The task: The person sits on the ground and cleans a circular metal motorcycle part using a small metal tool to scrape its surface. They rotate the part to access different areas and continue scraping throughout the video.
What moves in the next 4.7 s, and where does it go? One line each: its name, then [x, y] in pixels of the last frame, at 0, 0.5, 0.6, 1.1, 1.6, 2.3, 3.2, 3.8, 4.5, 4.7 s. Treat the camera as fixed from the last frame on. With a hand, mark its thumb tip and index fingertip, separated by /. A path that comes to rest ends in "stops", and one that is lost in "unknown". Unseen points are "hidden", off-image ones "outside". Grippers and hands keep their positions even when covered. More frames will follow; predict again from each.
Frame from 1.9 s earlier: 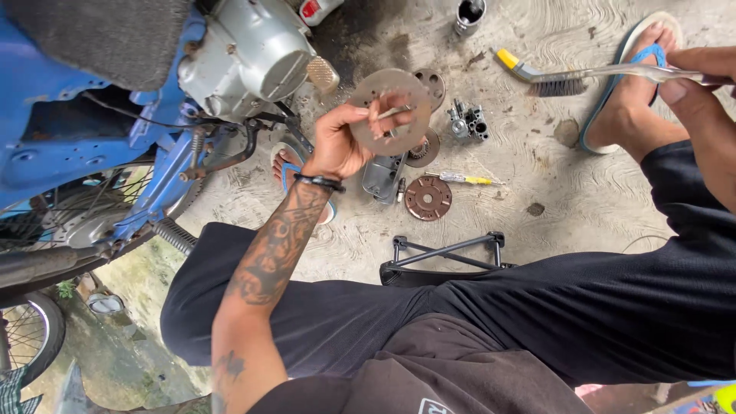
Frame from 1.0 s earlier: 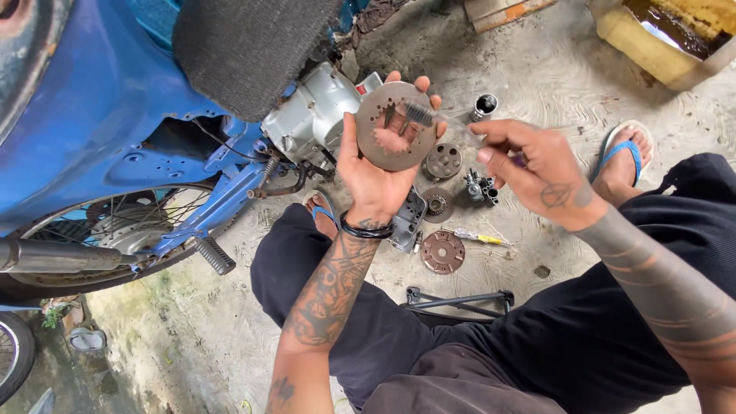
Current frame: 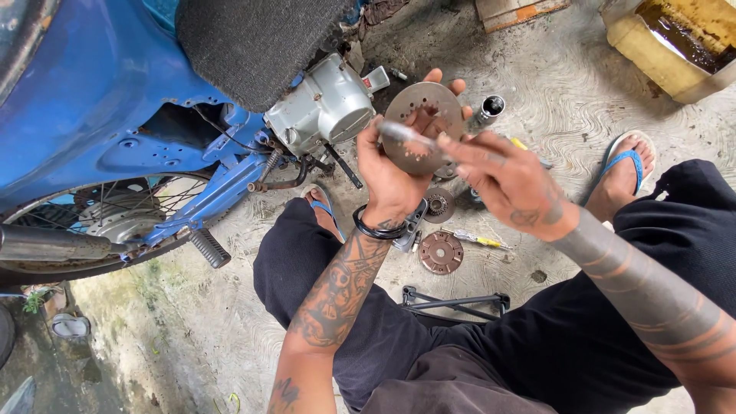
clear-handled toothbrush: [451, 151] [469, 117] [446, 157] [472, 118] [475, 120] [460, 141] [456, 147] [457, 145] [452, 151] [461, 143]
right hand: [469, 162]/[449, 134] [484, 150]/[468, 118] [473, 166]/[451, 142] [489, 151]/[470, 123] [494, 146]/[477, 118] [485, 159]/[463, 135] stops

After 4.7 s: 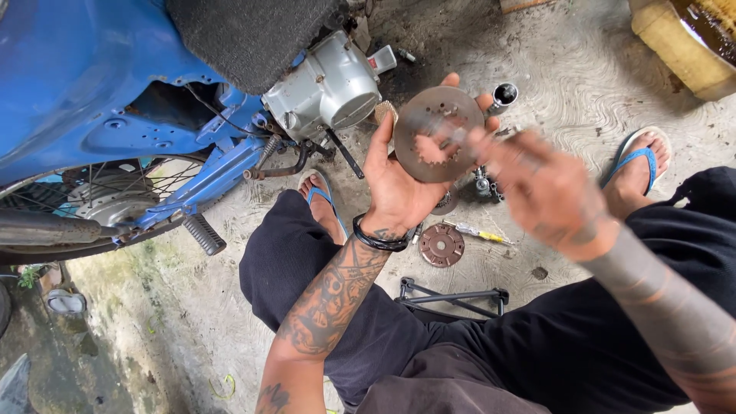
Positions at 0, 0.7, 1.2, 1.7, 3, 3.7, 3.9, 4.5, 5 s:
clear-handled toothbrush: [476, 140] [465, 152] [487, 131] [492, 115] [463, 155] [488, 129] [459, 165] [455, 166] [484, 133]
left hand: [391, 113]/[452, 80] [394, 116]/[451, 80] [393, 125]/[450, 91] [387, 116]/[449, 96] [390, 122]/[449, 88] [389, 116]/[450, 92] [392, 123]/[453, 93] [391, 118]/[458, 96] [386, 132]/[453, 102]
right hand: [498, 164]/[477, 135] [503, 167]/[474, 140] [504, 159]/[480, 129] [511, 148]/[494, 116] [501, 166]/[474, 140] [510, 157]/[488, 128] [500, 175]/[467, 150] [496, 178]/[466, 152] [508, 163]/[481, 136]

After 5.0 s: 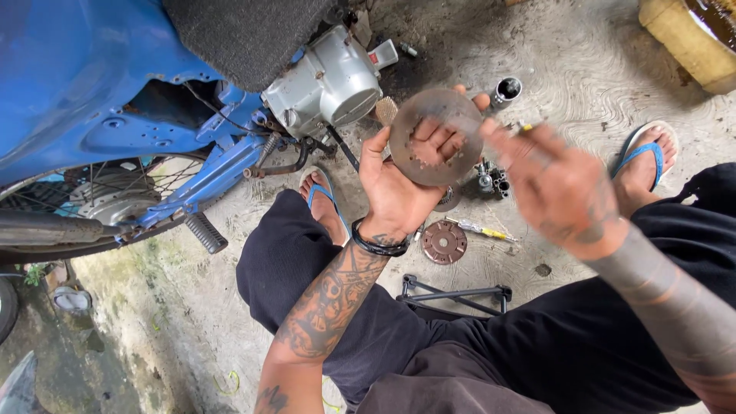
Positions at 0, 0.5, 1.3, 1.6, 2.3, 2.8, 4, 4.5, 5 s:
round toothed metal clutch plate: [437, 137] [441, 139] [440, 140] [437, 142] [439, 138] [439, 140] [454, 151] [466, 161] [469, 164]
clear-handled toothbrush: [486, 131] [492, 125] [472, 146] [475, 142] [492, 121] [485, 133] [528, 119] [507, 150] [527, 132]
left hand: [385, 131]/[454, 100] [395, 121]/[455, 101] [400, 118]/[460, 92] [394, 128]/[456, 94] [395, 119]/[455, 96] [397, 124]/[454, 94] [409, 121]/[483, 109] [430, 134]/[499, 128] [433, 139]/[501, 134]
right hand: [511, 162]/[483, 134] [518, 154]/[496, 125] [507, 163]/[484, 135] [508, 161]/[485, 132] [518, 157]/[488, 127] [507, 161]/[481, 133] [530, 124]/[527, 113] [514, 145]/[512, 130] [513, 139]/[514, 126]

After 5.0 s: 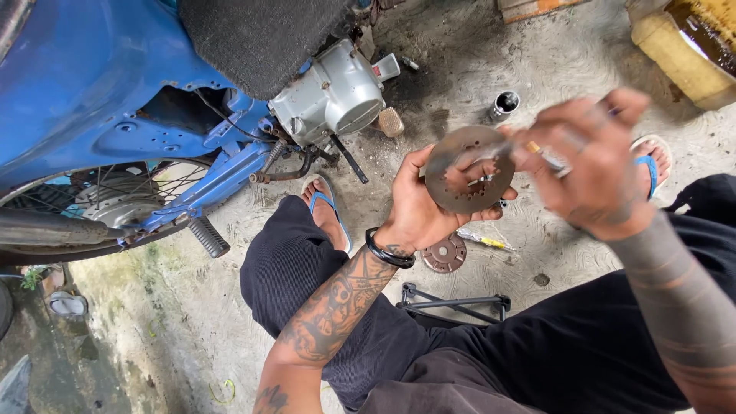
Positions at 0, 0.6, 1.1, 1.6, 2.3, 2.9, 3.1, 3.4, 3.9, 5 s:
round toothed metal clutch plate: [469, 170] [468, 170] [471, 167] [470, 168] [410, 138] [398, 137] [405, 141] [439, 158] [412, 139] [403, 136]
clear-handled toothbrush: [526, 140] [510, 152] [542, 122] [541, 126] [512, 143] [487, 156] [515, 136] [529, 119] [482, 164] [476, 169]
left hand: [435, 146]/[500, 142] [434, 145]/[498, 143] [432, 138]/[503, 138] [431, 136]/[500, 133] [360, 123]/[421, 88] [347, 137]/[395, 88] [353, 136]/[404, 88] [390, 146]/[448, 110] [357, 134]/[413, 90] [348, 140]/[400, 88]
right hand: [512, 146]/[513, 135] [516, 148]/[520, 137] [530, 140]/[534, 127] [530, 134]/[535, 125] [518, 145]/[517, 135] [490, 165]/[492, 153] [514, 141]/[519, 130] [527, 124]/[533, 114] [484, 169]/[485, 160] [481, 174]/[480, 164]

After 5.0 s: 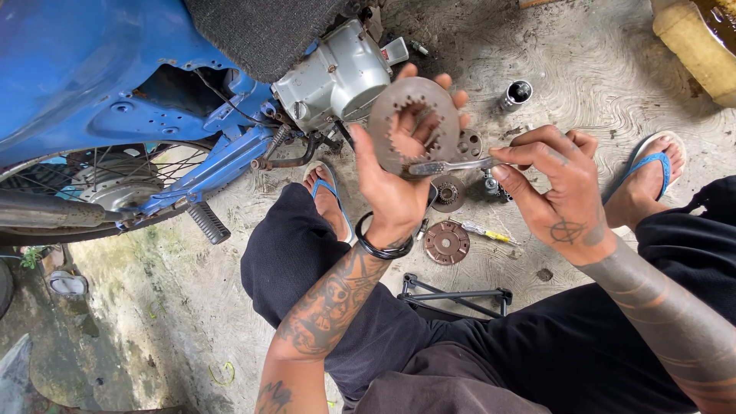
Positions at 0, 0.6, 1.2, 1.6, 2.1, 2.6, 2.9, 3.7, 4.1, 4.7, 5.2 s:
round toothed metal clutch plate: [414, 125] [458, 155] [412, 128] [464, 157] [429, 134] [416, 125] [443, 141] [457, 151] [426, 127] [444, 139] [466, 155]
clear-handled toothbrush: [490, 162] [528, 125] [524, 133] [508, 141] [541, 119] [493, 159] [541, 119] [540, 119] [492, 158] [490, 161] [531, 128]
left hand: [356, 128]/[413, 73] [411, 149]/[464, 95] [350, 130]/[408, 69] [413, 143]/[471, 100] [370, 131]/[431, 75] [360, 124]/[413, 70] [386, 137]/[448, 82] [400, 141]/[464, 89] [369, 121]/[428, 74] [391, 127]/[453, 83] [414, 137]/[476, 96]
right hand: [494, 167]/[493, 157] [528, 132]/[533, 122] [527, 140]/[532, 130] [508, 147]/[512, 138] [541, 126]/[545, 116] [498, 164]/[500, 154] [538, 127]/[544, 118] [540, 127]/[547, 117] [498, 165]/[498, 154] [496, 167]/[497, 157] [529, 137]/[536, 126]

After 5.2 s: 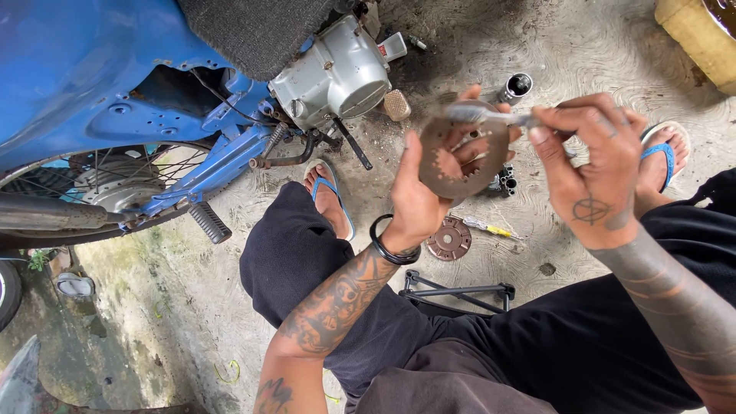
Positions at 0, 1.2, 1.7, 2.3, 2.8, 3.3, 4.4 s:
round toothed metal clutch plate: [463, 149] [422, 125] [411, 119] [447, 137] [459, 150] [404, 114] [430, 128]
clear-handled toothbrush: [530, 121] [539, 115] [487, 154] [492, 151] [534, 116] [531, 115] [481, 162]
left hand: [411, 133]/[473, 89] [361, 120]/[427, 64] [356, 114]/[412, 66] [387, 120]/[457, 82] [407, 130]/[469, 92] [343, 109]/[408, 58] [371, 128]/[428, 73]
right hand: [528, 129]/[535, 118] [541, 121]/[549, 111] [493, 157]/[497, 146] [497, 155]/[500, 144] [534, 120]/[542, 112] [532, 122]/[540, 112] [487, 165]/[489, 154]

